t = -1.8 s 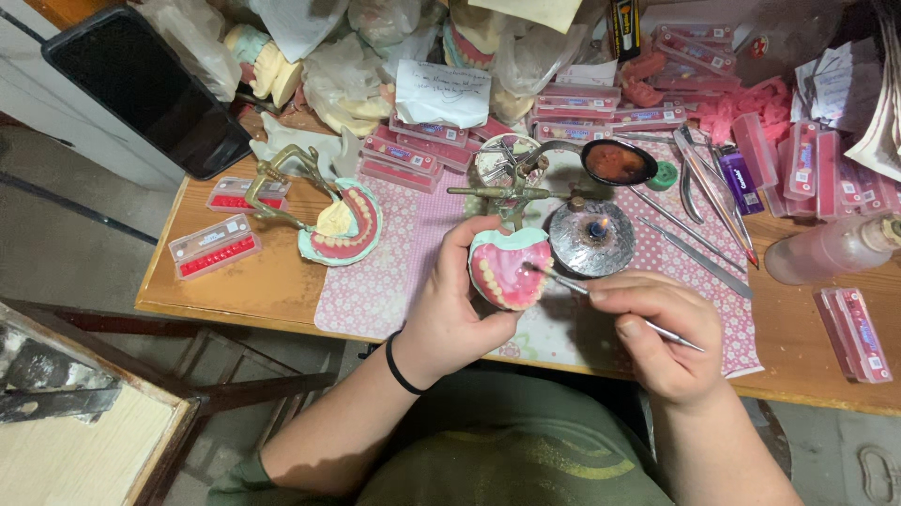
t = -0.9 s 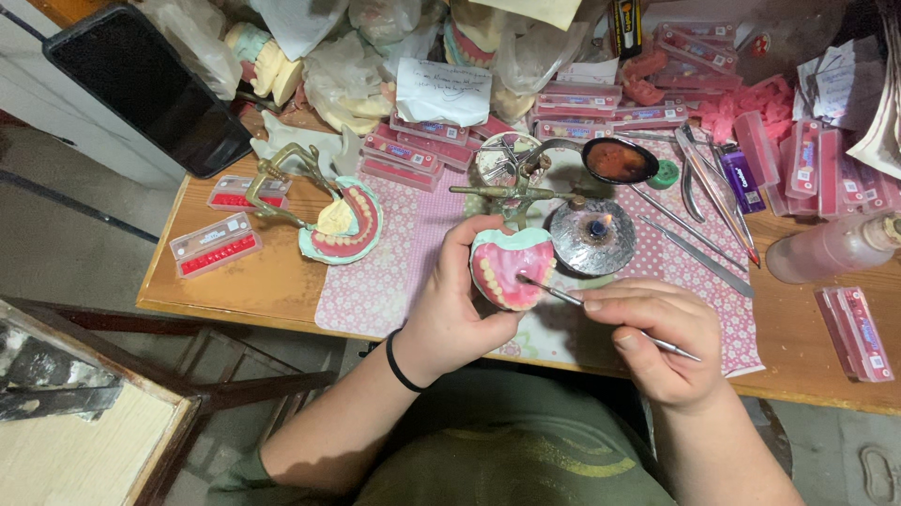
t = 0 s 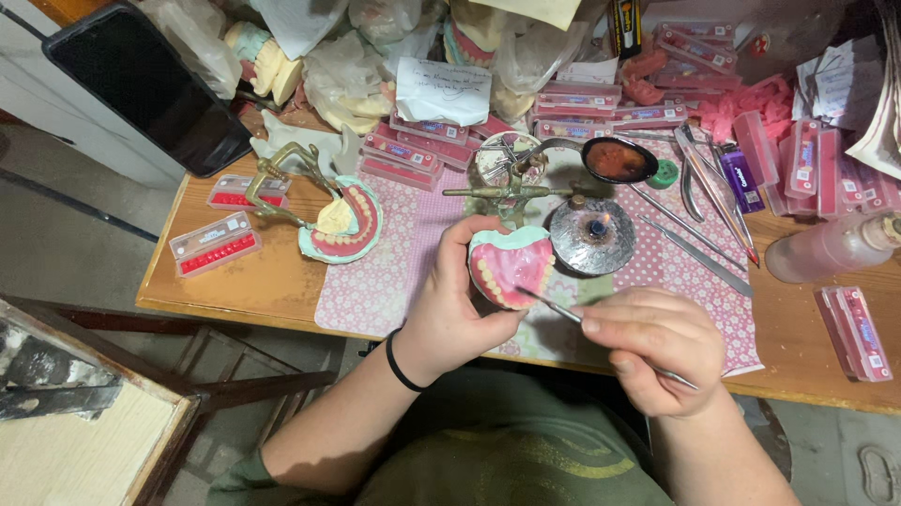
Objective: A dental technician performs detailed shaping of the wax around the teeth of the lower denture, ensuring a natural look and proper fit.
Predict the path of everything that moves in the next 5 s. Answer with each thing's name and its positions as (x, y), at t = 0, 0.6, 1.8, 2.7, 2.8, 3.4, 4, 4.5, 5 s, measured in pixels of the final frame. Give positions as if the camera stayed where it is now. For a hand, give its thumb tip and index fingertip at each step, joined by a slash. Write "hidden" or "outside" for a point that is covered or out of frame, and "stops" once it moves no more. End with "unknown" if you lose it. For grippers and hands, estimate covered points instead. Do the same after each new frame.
metal wax spatula: (605, 337) (601, 340) (716, 206) (634, 273) (632, 283) (622, 285) (614, 287) (613, 295) (681, 269)
right hand: (616, 357)/(583, 331) (612, 360)/(580, 332) (743, 197)/(717, 197) (663, 281)/(639, 271) (660, 289)/(633, 281) (645, 299)/(617, 284) (639, 301)/(613, 281) (639, 308)/(607, 293) (707, 279)/(676, 262)

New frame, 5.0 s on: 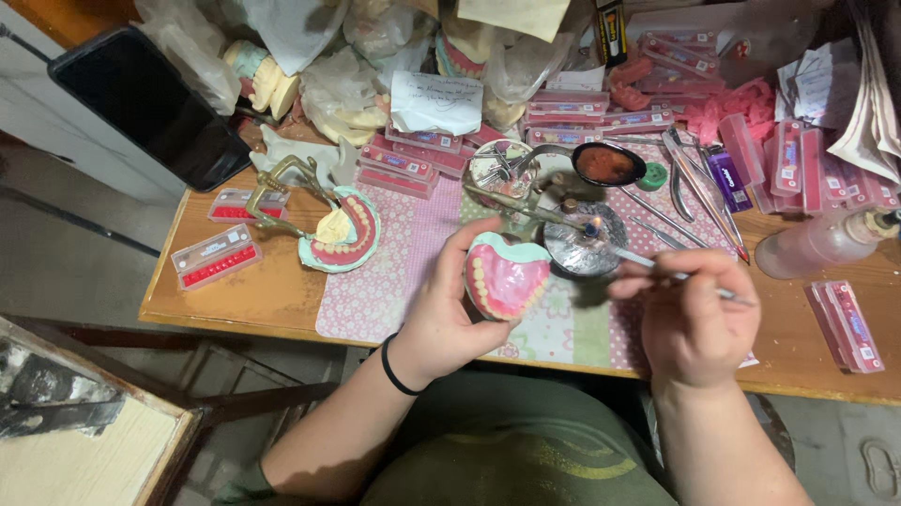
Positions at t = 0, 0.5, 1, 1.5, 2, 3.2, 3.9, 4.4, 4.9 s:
pink wax denture with full palate on articulator: (508, 271) (496, 261) (492, 263) (486, 270) stops
metal wax spatula: (669, 270) (674, 247) (684, 249) (678, 252) (618, 293) (611, 297) (669, 249) (697, 252) (699, 213)
left hand: (507, 317)/(494, 224) (511, 308)/(477, 214) (509, 318)/(477, 216) (508, 323)/(479, 228) (507, 332)/(483, 231) (506, 329)/(489, 234) (500, 325)/(500, 241) (501, 327)/(505, 249) (500, 322)/(497, 248)
right hand: (694, 279)/(664, 264) (710, 239)/(681, 242) (718, 239)/(684, 242) (713, 243)/(682, 244) (652, 303)/(610, 293) (645, 309)/(605, 295) (707, 243)/(668, 240) (730, 242)/(690, 236) (730, 205)/(706, 203)

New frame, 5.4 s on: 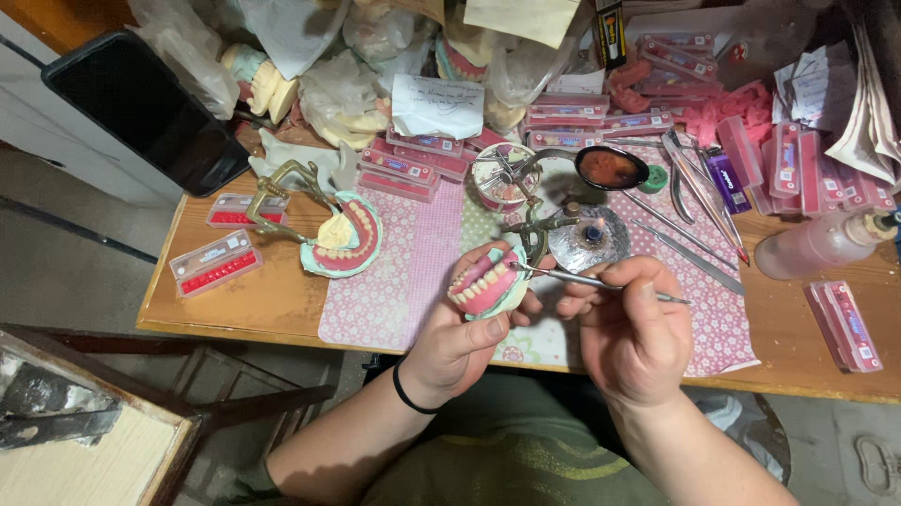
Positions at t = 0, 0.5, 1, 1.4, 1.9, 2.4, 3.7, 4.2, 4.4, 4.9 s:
metal wax spatula: (602, 284) (609, 289) (609, 285) (614, 286) (603, 302) (599, 307) (630, 294) (654, 302) (678, 254) (684, 254)
right hand: (646, 285)/(610, 282) (655, 288)/(618, 287) (645, 287)/(604, 281) (648, 286)/(606, 277) (639, 308)/(601, 299) (640, 311)/(600, 305) (666, 301)/(621, 287) (695, 304)/(653, 297) (713, 240)/(679, 246) (716, 242)/(685, 244)

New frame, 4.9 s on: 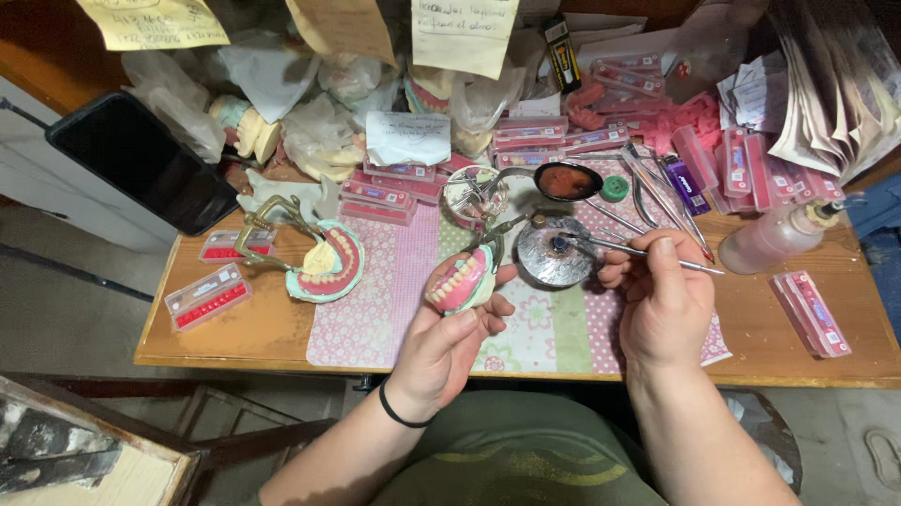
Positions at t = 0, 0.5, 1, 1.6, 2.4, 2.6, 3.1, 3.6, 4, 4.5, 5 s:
metal wax spatula: (641, 253) (640, 255) (656, 258) (652, 253) (647, 246) (646, 244) (639, 247) (564, 293) (581, 300) (551, 311) (635, 210)
left hand: (475, 316)/(467, 258) (473, 315)/(463, 262) (471, 308)/(484, 264) (471, 304)/(479, 253) (479, 304)/(481, 247) (488, 302)/(478, 247) (493, 306)/(473, 251) (487, 309)/(465, 250) (489, 314)/(465, 254) stops
right hand: (666, 239)/(641, 244) (664, 243)/(639, 247) (666, 242)/(646, 247) (664, 238)/(636, 244) (660, 231)/(634, 239) (668, 229)/(640, 234) (667, 235)/(641, 240) (588, 303)/(562, 292) (603, 316)/(578, 302) (572, 329)/(549, 314) (656, 197)/(635, 200)

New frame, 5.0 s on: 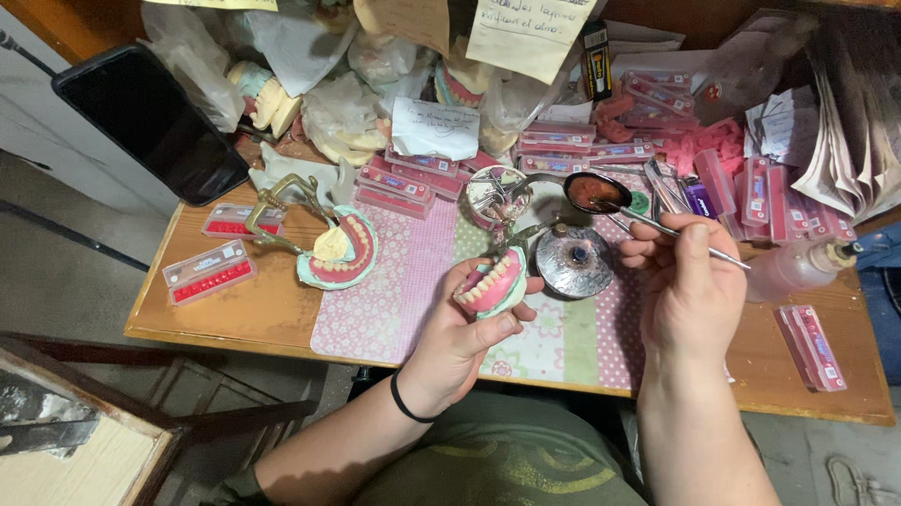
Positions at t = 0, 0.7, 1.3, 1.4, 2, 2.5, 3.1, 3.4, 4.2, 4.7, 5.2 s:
metal wax spatula: (672, 233) (596, 297) (583, 306) (604, 297) (600, 286) (614, 292) (624, 291) (616, 298) (669, 257) (663, 257) (693, 253)
left hand: (516, 326)/(501, 272) (523, 320)/(493, 262) (528, 326)/(498, 266) (526, 324)/(496, 263) (527, 325)/(500, 262) (533, 330)/(503, 265) (531, 331)/(500, 265) (529, 330)/(500, 265) (514, 349)/(495, 256) (501, 329)/(469, 229) (509, 330)/(474, 236)
right hand: (697, 224)/(671, 223) (643, 295)/(606, 290) (620, 303)/(582, 301) (635, 295)/(599, 291) (647, 280)/(614, 283) (644, 280)/(618, 277) (647, 285)/(632, 269) (633, 294)/(619, 279) (716, 249)/(679, 248) (688, 248)/(664, 249) (711, 240)/(682, 243)

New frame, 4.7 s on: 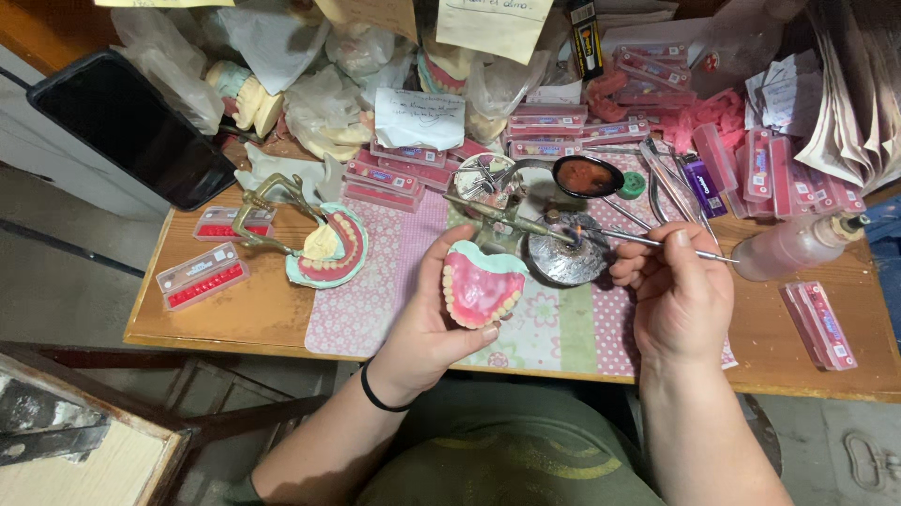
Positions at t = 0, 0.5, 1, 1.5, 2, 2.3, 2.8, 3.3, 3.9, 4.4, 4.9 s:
pink wax denture with full palate on articulator: (484, 280) (475, 277) (482, 281) (482, 281) (479, 280) (476, 280) (475, 281) (470, 279) (464, 280) stops
metal wax spatula: (656, 245) (686, 239) (671, 215) (596, 286) (594, 285) (585, 279) (578, 279) (575, 277) (566, 282) (560, 285) (557, 285)
left hand: (490, 327)/(453, 226) (497, 327)/(459, 233) (490, 326)/(468, 237) (486, 329)/(461, 232) (491, 330)/(464, 234) (487, 334)/(460, 238) (488, 336)/(462, 237) (488, 335)/(460, 235) (477, 345)/(460, 240) stops
right hand: (681, 233)/(658, 236) (703, 225)/(675, 229) (707, 209)/(680, 207) (636, 283)/(604, 283) (635, 279)/(600, 278) (625, 273)/(593, 273) (620, 272)/(587, 270) (616, 272)/(584, 272) (604, 268)/(578, 271) (598, 271)/(573, 275) (594, 272)/(569, 276)

